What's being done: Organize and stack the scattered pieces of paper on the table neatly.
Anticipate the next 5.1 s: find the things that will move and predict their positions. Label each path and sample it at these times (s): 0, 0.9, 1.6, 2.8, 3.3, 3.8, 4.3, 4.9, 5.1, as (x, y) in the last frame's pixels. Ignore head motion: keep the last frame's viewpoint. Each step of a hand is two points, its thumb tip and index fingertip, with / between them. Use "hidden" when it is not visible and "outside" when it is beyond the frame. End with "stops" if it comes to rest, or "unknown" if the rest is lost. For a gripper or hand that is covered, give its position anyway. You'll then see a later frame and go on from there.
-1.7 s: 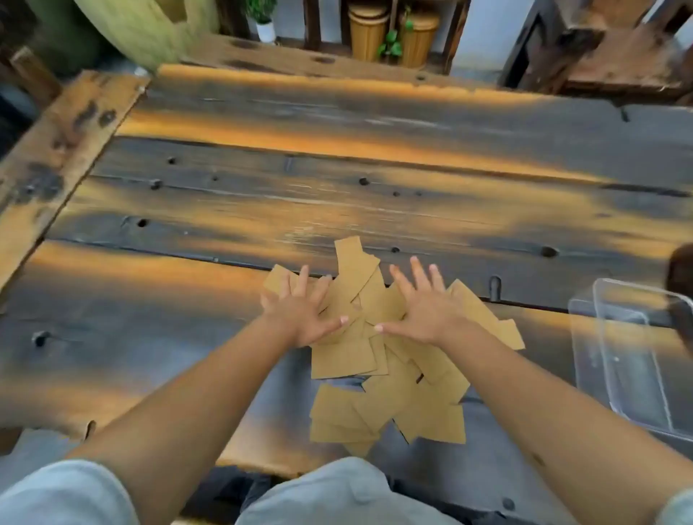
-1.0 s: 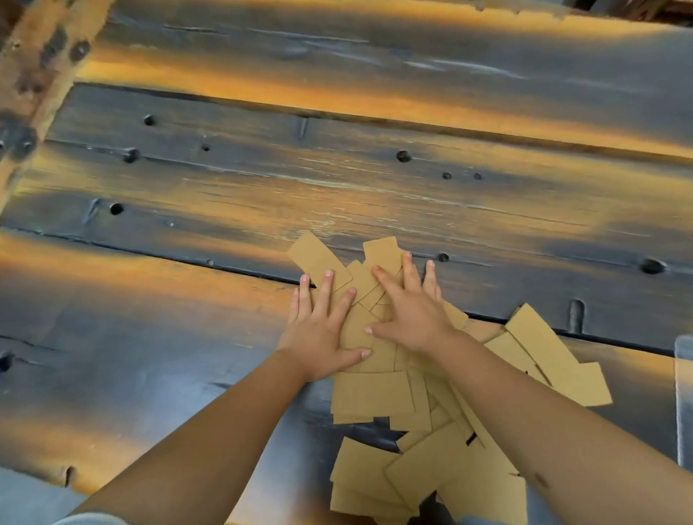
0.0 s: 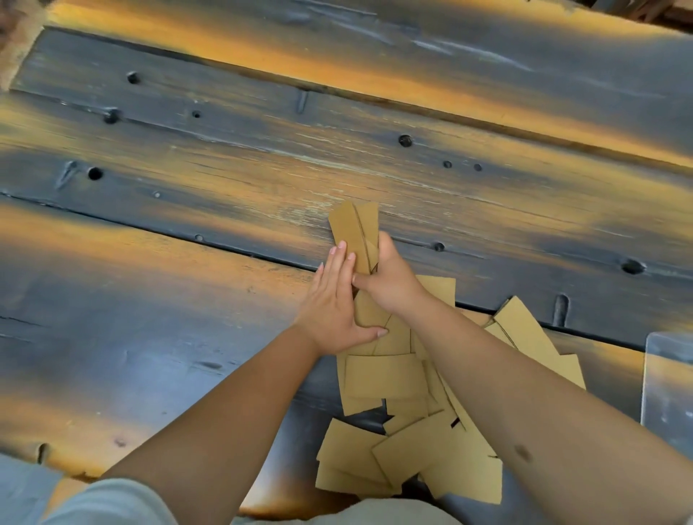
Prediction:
bunch of brown paper pieces: (362, 251) (350, 192) (263, 314) (254, 302) (255, 303) (269, 304) (263, 308) (255, 314) (252, 311)
left hand: (387, 330)/(349, 251) (304, 285)/(223, 205) (244, 334)/(247, 316) (241, 318)/(237, 318) (258, 325)/(252, 311) (245, 318)/(249, 307) (240, 319)/(233, 313) (235, 327)/(241, 313) (235, 321)/(223, 314)
right hand: (346, 273)/(357, 245) (349, 224)/(362, 174) (274, 325)/(256, 271) (295, 321)/(261, 309) (259, 322)/(249, 255) (268, 279)/(268, 276) (288, 308)/(273, 281) (261, 324)/(259, 303) (261, 315)/(261, 296)

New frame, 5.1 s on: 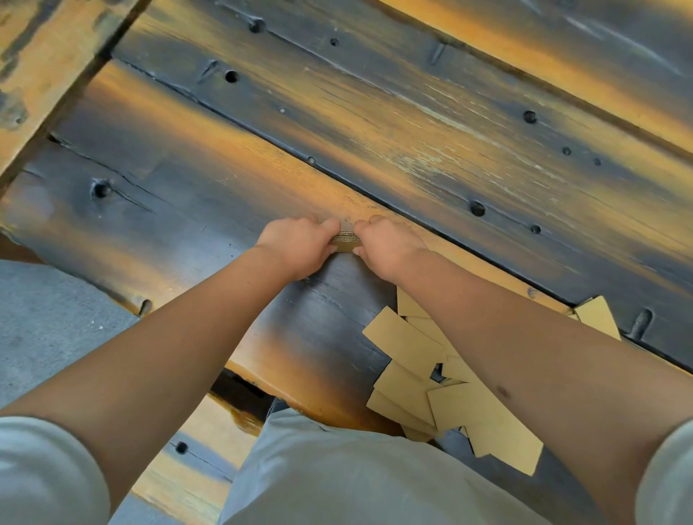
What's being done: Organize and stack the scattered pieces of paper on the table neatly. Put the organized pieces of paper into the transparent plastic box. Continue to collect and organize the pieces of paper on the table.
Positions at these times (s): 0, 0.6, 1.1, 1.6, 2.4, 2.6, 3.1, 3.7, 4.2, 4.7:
bunch of brown paper pieces: (345, 239) (410, 259) outside outside outside outside stops
bunch of brown paper pieces: hidden hidden hidden hidden hidden hidden hidden (556, 360) (512, 332) (523, 322)
left hand: (333, 242)/(323, 233) (391, 263)/(379, 257) outside outside outside outside outside (489, 396)/(493, 344) (478, 353)/(479, 294) (515, 375)/(517, 286)
right hand: (356, 244)/(358, 228) (424, 260)/(432, 250) outside outside outside outside outside (592, 351)/(626, 327) (532, 316)/(552, 306) (517, 311)/(529, 302)

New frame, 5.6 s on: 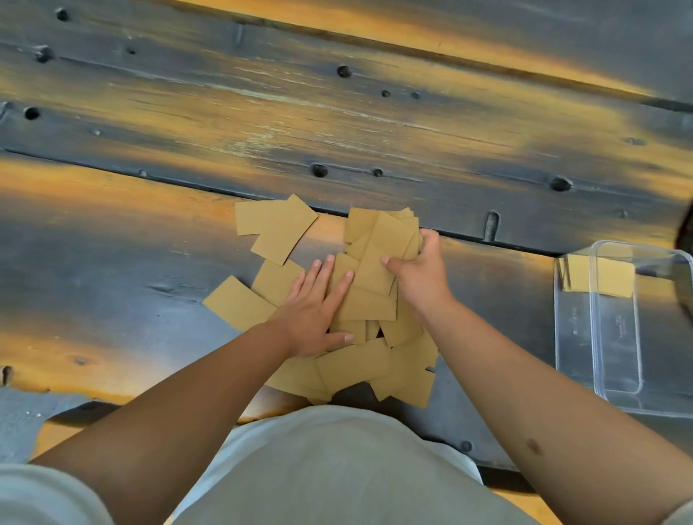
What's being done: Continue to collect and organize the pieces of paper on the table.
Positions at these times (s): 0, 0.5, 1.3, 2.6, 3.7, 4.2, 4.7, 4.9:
bunch of brown paper pieces: (379, 258) (451, 228) (427, 150) (435, 159) (421, 156) (413, 167) (406, 167) (416, 174)
left hand: (352, 332)/(346, 267) (358, 334)/(347, 269) (397, 178)/(396, 155) (416, 184)/(425, 162) (405, 128)/(410, 144) (409, 176)/(412, 150) (403, 182)/(402, 155) (401, 183)/(405, 157)
right hand: (383, 256)/(405, 237) (461, 220)/(493, 204) (437, 153)/(461, 117) (419, 181)/(443, 151) (453, 137)/(448, 145) (454, 160)/(451, 153) (424, 124)/(427, 145) (456, 149)/(443, 158)

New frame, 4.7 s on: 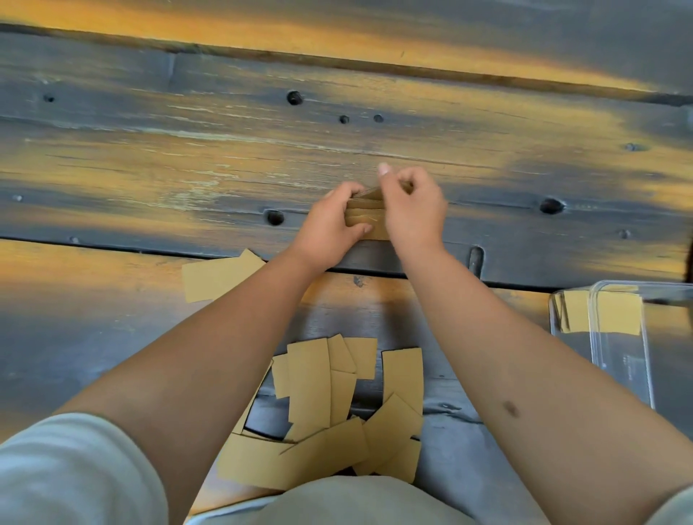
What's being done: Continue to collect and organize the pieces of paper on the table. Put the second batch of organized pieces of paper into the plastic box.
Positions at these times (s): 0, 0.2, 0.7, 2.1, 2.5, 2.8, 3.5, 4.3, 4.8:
bunch of brown paper pieces: (369, 213) (383, 216) (377, 215) (371, 222) (410, 248) (492, 325) (692, 417) (608, 304) (598, 305)
left hand: (369, 226)/(366, 195) (368, 227)/(369, 197) (366, 228)/(373, 190) (364, 232)/(357, 210) (393, 271)/(378, 248) (488, 361)/(472, 338) outside/(663, 415) (564, 470)/(611, 449) (573, 482)/(616, 450)
right hand: (382, 166)/(388, 191) (426, 185)/(412, 196) (384, 198)/(388, 199) (375, 235)/(386, 213) (409, 266)/(430, 215) (502, 348)/(539, 287) outside (628, 309)/(624, 317) (626, 309)/(649, 323)

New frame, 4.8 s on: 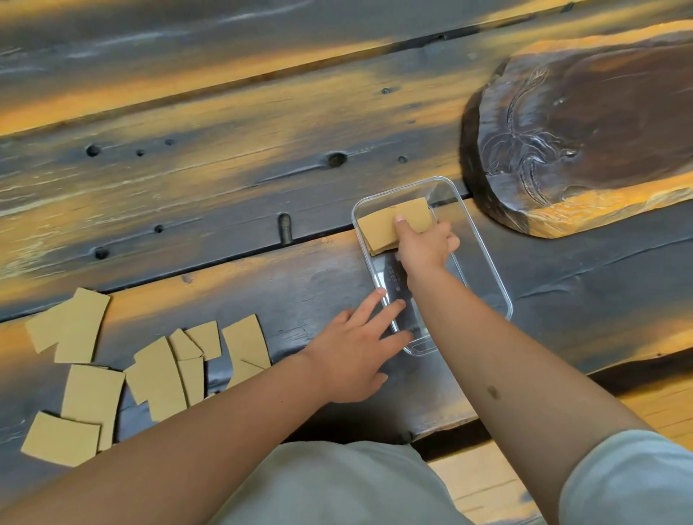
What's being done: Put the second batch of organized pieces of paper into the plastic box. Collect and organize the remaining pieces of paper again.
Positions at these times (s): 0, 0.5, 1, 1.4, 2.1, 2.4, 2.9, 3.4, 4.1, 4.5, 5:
bunch of brown paper pieces: (213, 417) (213, 417) (213, 417) (213, 417) (193, 425) (202, 399) (203, 396) (197, 403) (218, 381) (221, 379) (224, 367)
left hand: (385, 371)/(408, 330) (386, 371)/(410, 330) (387, 367)/(414, 321) (254, 408)/(250, 346) (157, 402)/(123, 357) (197, 445)/(176, 373) (220, 442)/(203, 370) (228, 480)/(196, 414) (234, 432)/(215, 362) (232, 421)/(211, 354) (236, 408)/(212, 347)
right hand: (397, 217)/(436, 221) (401, 232)/(427, 241) (407, 211)/(399, 230) (276, 302)/(297, 260) (231, 425)/(260, 344) (225, 407)/(243, 328) (212, 401)/(191, 338) (205, 416)/(183, 338) (217, 392)/(220, 350) (214, 389)/(211, 357) (212, 371)/(214, 344)

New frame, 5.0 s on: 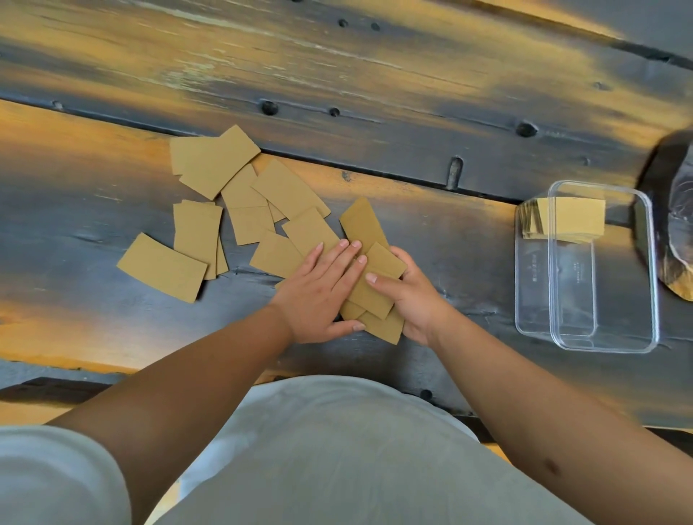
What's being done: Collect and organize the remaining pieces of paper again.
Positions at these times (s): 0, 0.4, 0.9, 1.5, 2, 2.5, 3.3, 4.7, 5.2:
bunch of brown paper pieces: (369, 277) (362, 273) (377, 269) (420, 244) (423, 250) (425, 255) (419, 247) (433, 242) (454, 238)
left hand: (364, 320)/(357, 254) (359, 320)/(355, 255) (350, 322)/(348, 241) (403, 235)/(407, 188) (410, 267)/(418, 208) (404, 264)/(411, 253) (392, 253)/(404, 244) (408, 251)/(419, 243) (421, 249)/(423, 233)
right hand: (365, 276)/(369, 252) (351, 278)/(347, 259) (373, 275)/(370, 256) (422, 259)/(425, 228) (425, 270)/(430, 250) (429, 272)/(434, 243) (423, 265)/(454, 227) (446, 217)/(453, 225) (495, 219)/(487, 215)

